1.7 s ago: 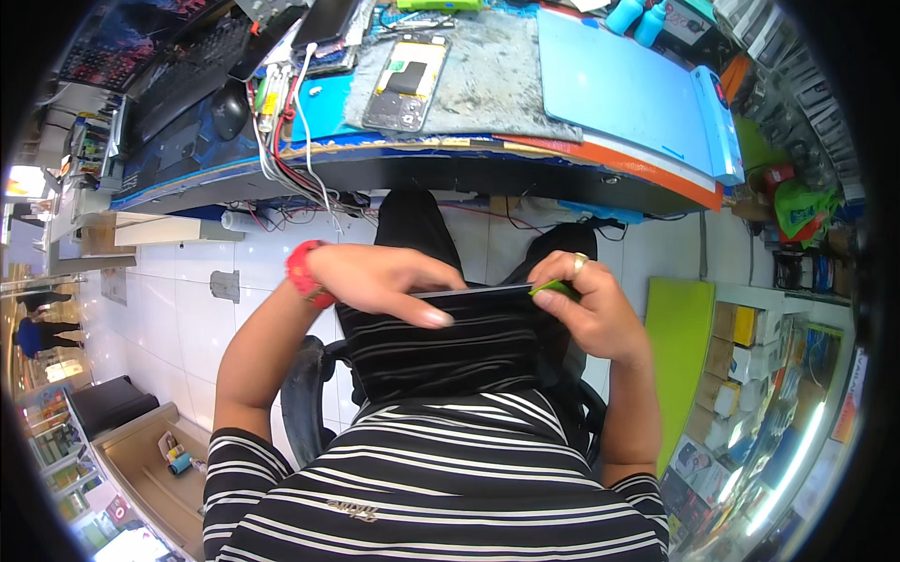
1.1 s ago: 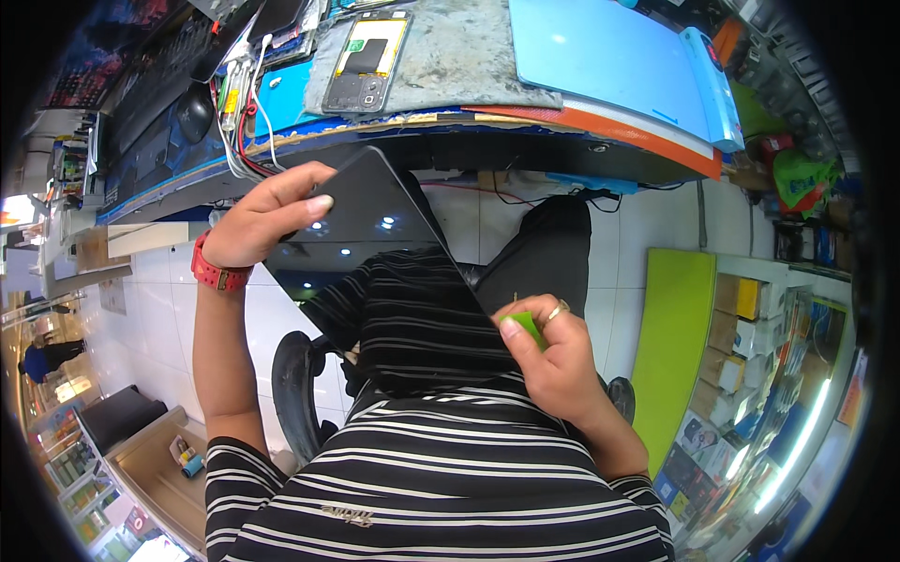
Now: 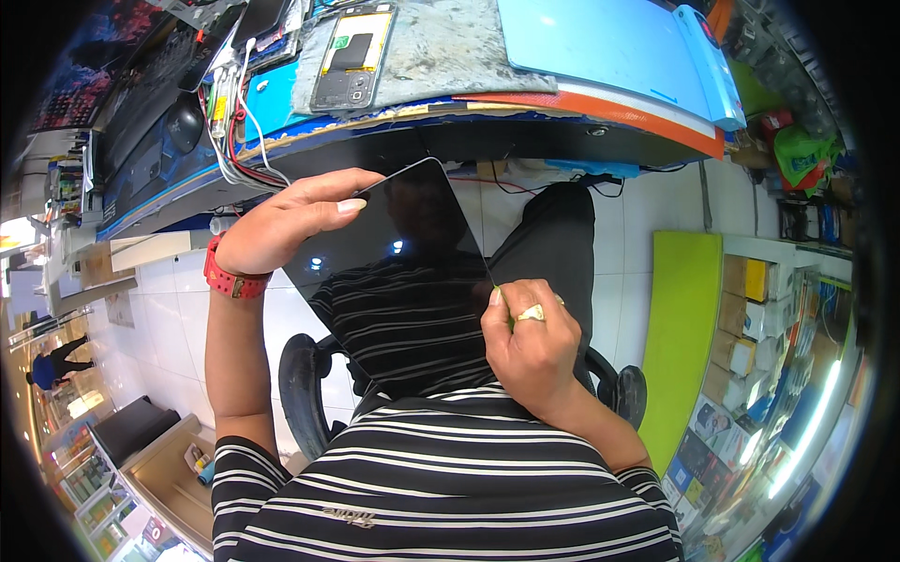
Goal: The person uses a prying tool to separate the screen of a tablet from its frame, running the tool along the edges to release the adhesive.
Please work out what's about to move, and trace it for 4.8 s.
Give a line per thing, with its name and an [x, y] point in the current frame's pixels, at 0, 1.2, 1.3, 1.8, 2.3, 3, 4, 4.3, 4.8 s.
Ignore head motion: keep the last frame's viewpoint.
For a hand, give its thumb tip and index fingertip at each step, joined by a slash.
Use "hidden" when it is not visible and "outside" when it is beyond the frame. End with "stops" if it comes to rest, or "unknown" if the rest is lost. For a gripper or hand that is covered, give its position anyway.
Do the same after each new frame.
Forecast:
black tablet: [401, 284] [421, 295] [425, 295] [432, 297] [431, 298] [439, 307] stops
green plastic prying card: [502, 295] [520, 198] [522, 192] [510, 192] hidden hidden [542, 214] [542, 221] [540, 211]
left hand: [356, 205]/[388, 185] [407, 241]/[437, 208] [413, 244]/[441, 208] [426, 248]/[448, 210] [433, 252]/[451, 214] [439, 271]/[458, 228] [442, 269]/[460, 232] [449, 271]/[464, 229] [448, 276]/[464, 223]
right hand: [494, 296]/[502, 297] [521, 206]/[525, 193] [519, 201]/[527, 190] [519, 198]/[529, 185] [535, 215]/[529, 197] [561, 219]/[544, 209] [536, 224]/[542, 224] [536, 228]/[548, 236] [544, 222]/[557, 221]

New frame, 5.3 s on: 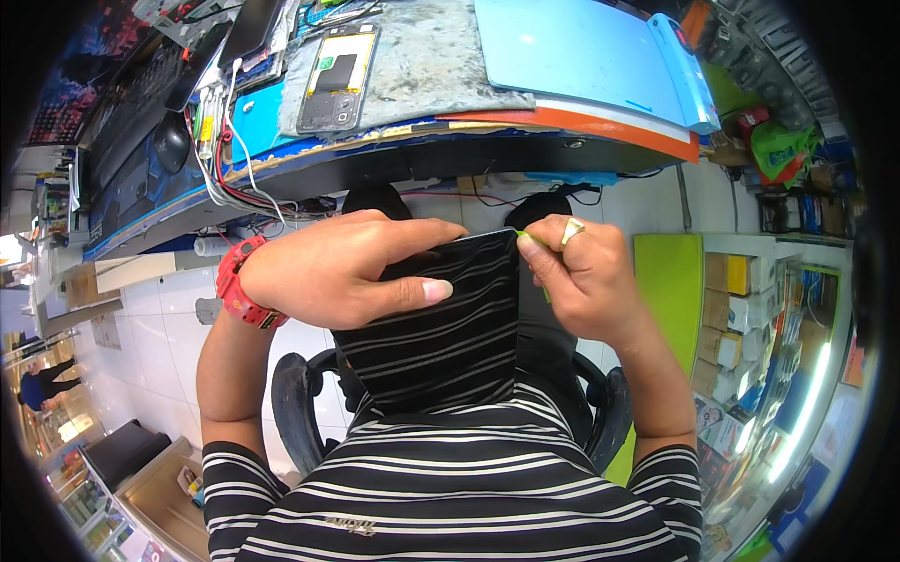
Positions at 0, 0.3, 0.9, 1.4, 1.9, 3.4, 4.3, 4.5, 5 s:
black tablet: [435, 320] [430, 318] [423, 317] [425, 313] [429, 318] [429, 270] [418, 334] stops
green plastic prying card: [526, 237] [522, 232] [510, 219] [523, 207] [522, 220] [550, 249] [508, 276] [499, 277] [498, 286]
left hand: [440, 293]/[453, 240] [435, 294]/[445, 235] [431, 293]/[442, 231] [432, 284]/[446, 227] [439, 297]/[452, 235] [360, 208]/[386, 185] [413, 285]/[418, 277] [412, 289]/[419, 281] [423, 282]/[427, 288]
right hand: [521, 249]/[526, 248] [516, 238]/[529, 248] [507, 224]/[519, 233] [512, 213]/[527, 224] [515, 232]/[533, 237] [545, 232]/[541, 227] [490, 273]/[486, 270] [486, 275]/[485, 267] [483, 279]/[486, 265]

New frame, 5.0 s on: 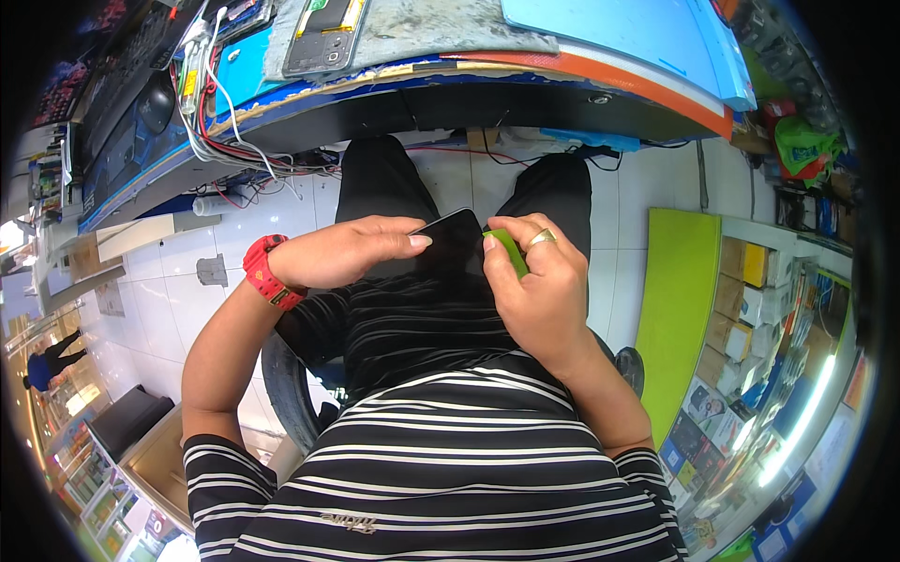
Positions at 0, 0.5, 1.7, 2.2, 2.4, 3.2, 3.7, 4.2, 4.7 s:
black tablet: [413, 301] [411, 305] [413, 317] [413, 319] [414, 321] [417, 321] [419, 325] [417, 318] [415, 318]
green plastic prying card: [508, 250] hidden [524, 320] [522, 292] [522, 274] [516, 258] [501, 242] [518, 276] [505, 265]
left hand: [422, 242]/[427, 248] [429, 249]/[422, 241] [430, 270]/[435, 259] [443, 275]/[438, 263] [447, 280]/[438, 262] [447, 282]/[440, 277] [453, 292]/[438, 282] [440, 259]/[422, 284] [442, 262]/[430, 280]
right hand: [491, 241]/[495, 225] [482, 250]/[492, 222] [510, 309]/[515, 310] [499, 275]/[510, 285] [498, 258]/[507, 264] [499, 257]/[508, 256] [494, 247]/[505, 248] [503, 269]/[509, 270] [497, 271]/[509, 273]

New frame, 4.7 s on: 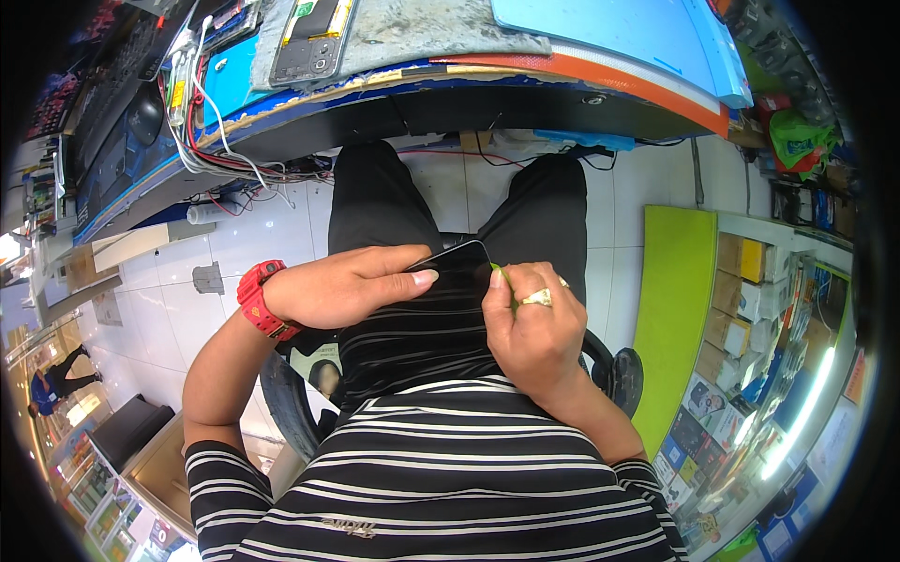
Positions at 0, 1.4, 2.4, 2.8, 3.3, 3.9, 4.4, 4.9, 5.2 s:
black tablet: [411, 329] [412, 335] [422, 340] [423, 344] [422, 345] [419, 344] [413, 330] [410, 324] [411, 322]
green plastic prying card: [501, 273] [491, 249] [495, 256] [497, 261] [494, 265] [490, 262] [551, 242] [532, 246] [524, 258]
left hand: [437, 272]/[425, 289] [445, 295]/[428, 282] [453, 310]/[431, 291] [456, 318]/[432, 295] [457, 322]/[431, 300] [454, 318]/[433, 294] [437, 283]/[406, 294] [437, 265]/[419, 284] [436, 265]/[421, 287]
right hand: [493, 279]/[505, 281] [486, 255]/[498, 256] [495, 264]/[508, 266] [497, 267]/[513, 272] [498, 271]/[510, 272] [495, 264]/[496, 263] [538, 218]/[533, 221] [509, 256]/[502, 221] [501, 247]/[494, 218]

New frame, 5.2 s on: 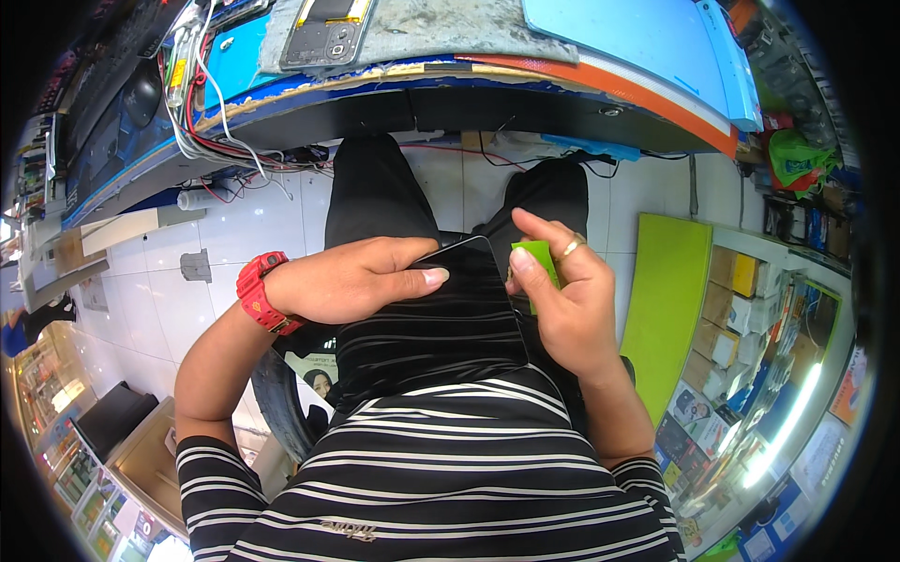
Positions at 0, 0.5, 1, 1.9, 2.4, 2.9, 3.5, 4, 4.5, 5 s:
black tablet: [418, 327] [410, 326] [412, 326] [414, 328] [413, 332] [416, 337] [421, 343] stops
green plastic prying card: [536, 267] [522, 295] [522, 303] [523, 304] [505, 275] [501, 260] [507, 259] [501, 264] [497, 266] [504, 260]
left hand: [448, 270]/[427, 291] [440, 267]/[419, 289] [443, 270]/[418, 293] [445, 272]/[420, 290] [451, 285]/[437, 286] [453, 295]/[428, 293] [460, 302]/[445, 287] [465, 303]/[437, 299] stops
right hand: [515, 255]/[508, 224] [505, 290]/[511, 287] [506, 295]/[513, 294] [505, 295]/[513, 295] [502, 281]/[509, 284] [498, 267]/[508, 270] [501, 262]/[514, 272] [497, 272]/[516, 279] [497, 271]/[519, 276] [508, 266]/[527, 270]

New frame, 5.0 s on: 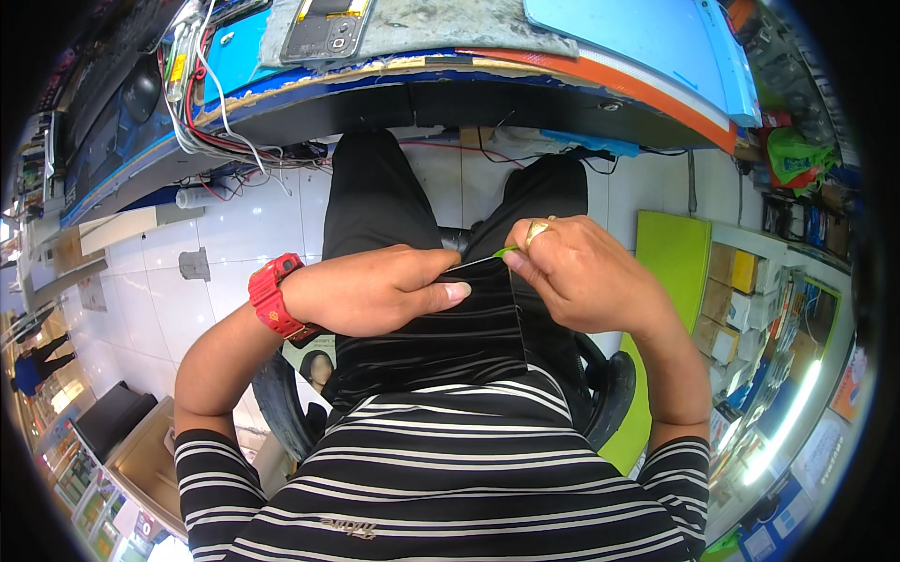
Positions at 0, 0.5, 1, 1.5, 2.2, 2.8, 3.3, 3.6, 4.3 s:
green plastic prying card: [505, 253] [497, 258] [511, 265] [513, 267] [507, 262] [519, 281] [528, 293] [531, 269] [522, 277]
left hand: [471, 292]/[432, 296] [472, 293]/[431, 298] [480, 297]/[439, 297] [481, 304]/[437, 303] [472, 297]/[429, 299] [483, 308]/[440, 310] [484, 311]/[440, 310] [485, 295]/[442, 297] [487, 308]/[446, 306]
right hand: [508, 258]/[528, 263] [510, 264]/[518, 260] [514, 272]/[532, 278] [513, 275]/[537, 281] [508, 267]/[519, 277] [515, 289]/[521, 306] [518, 294]/[522, 312] [519, 280]/[525, 292] [522, 286]/[537, 291]

